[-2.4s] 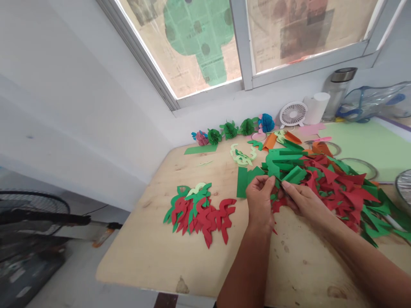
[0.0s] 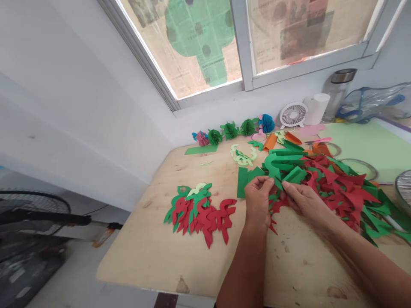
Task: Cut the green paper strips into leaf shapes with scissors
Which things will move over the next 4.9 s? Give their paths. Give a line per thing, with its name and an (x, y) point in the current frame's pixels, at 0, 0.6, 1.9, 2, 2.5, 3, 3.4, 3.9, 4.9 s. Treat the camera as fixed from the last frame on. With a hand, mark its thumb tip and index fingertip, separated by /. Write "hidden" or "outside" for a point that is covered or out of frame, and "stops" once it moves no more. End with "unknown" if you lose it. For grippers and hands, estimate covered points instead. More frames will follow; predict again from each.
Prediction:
small dark scissors: (284, 192) (284, 191) (294, 181) (294, 182) (291, 187) (295, 181) (300, 178) (321, 170) (290, 196)
curvy green paper cutout: (273, 171) (274, 172) (276, 177) (276, 177) (245, 167) (235, 181) (227, 190) stops
folded green paper strip: hidden hidden (256, 178) (256, 178) (256, 178) (256, 178) (274, 185) (288, 174) (260, 172)
left hand: (275, 178)/(271, 181) (276, 178)/(272, 182) (280, 180)/(278, 187) (275, 179)/(274, 185) (244, 174)/(245, 178) (240, 182)/(237, 179) (267, 186)/(267, 190) (275, 176)/(265, 169) (270, 170)/(273, 177)
right hand: (280, 181)/(286, 201) (280, 181)/(287, 202) (283, 186)/(288, 193) (284, 186)/(288, 193) (279, 191)/(280, 196) (283, 184)/(283, 192) (287, 178)/(285, 179) (304, 171)/(309, 179) (286, 181)/(282, 198)

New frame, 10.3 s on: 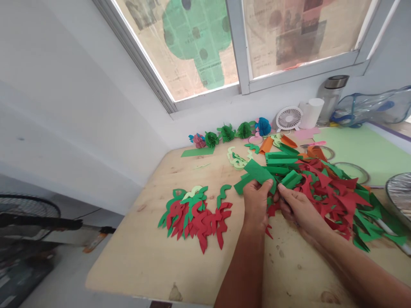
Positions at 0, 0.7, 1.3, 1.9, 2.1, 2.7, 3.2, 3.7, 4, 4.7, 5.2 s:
folded green paper strip: (259, 173) (261, 172) (263, 171) (264, 171) (265, 171) (267, 172) (269, 172) (271, 172) (271, 173) (272, 174) (269, 172)

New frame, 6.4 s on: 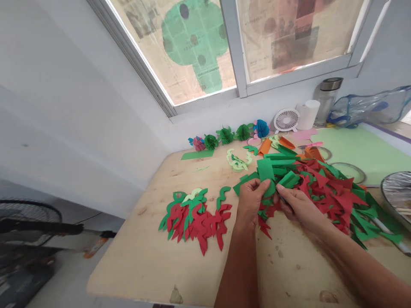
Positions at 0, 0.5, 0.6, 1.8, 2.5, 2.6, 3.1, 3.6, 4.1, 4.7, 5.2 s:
folded green paper strip: (266, 174) (268, 177) (269, 178) (267, 179) (268, 179) (268, 179) (268, 180) (265, 178) (273, 182) (268, 181) (267, 178)
left hand: (272, 181)/(264, 191) (267, 178)/(265, 186) (268, 179)/(264, 188) (264, 180)/(259, 189) (265, 180)/(261, 189) (265, 180)/(261, 188) (265, 181)/(261, 189) (263, 179)/(258, 186) (280, 185)/(275, 188) (275, 185)/(270, 189) (270, 181)/(268, 185)
right hand: (276, 185)/(276, 204) (276, 184)/(277, 204) (276, 185)/(278, 205) (275, 187)/(276, 206) (275, 187)/(277, 205) (275, 188)/(277, 206) (273, 187)/(278, 208) (274, 187)/(276, 206) (277, 183)/(283, 203) (280, 187)/(288, 204) (279, 186)/(284, 201)

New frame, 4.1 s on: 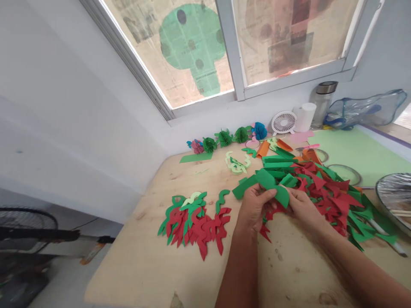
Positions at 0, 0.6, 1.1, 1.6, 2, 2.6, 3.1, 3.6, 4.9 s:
left hand: (278, 189)/(274, 191) (273, 188)/(269, 192) (269, 185)/(266, 188) (272, 187)/(269, 194) stops
right hand: (276, 187)/(281, 207) (278, 190)/(286, 207) (277, 190)/(282, 205) (277, 190)/(284, 205) (278, 189)/(290, 206) (278, 190)/(288, 207) (279, 190)/(286, 209) (281, 189)/(285, 208) (278, 189)/(287, 210)

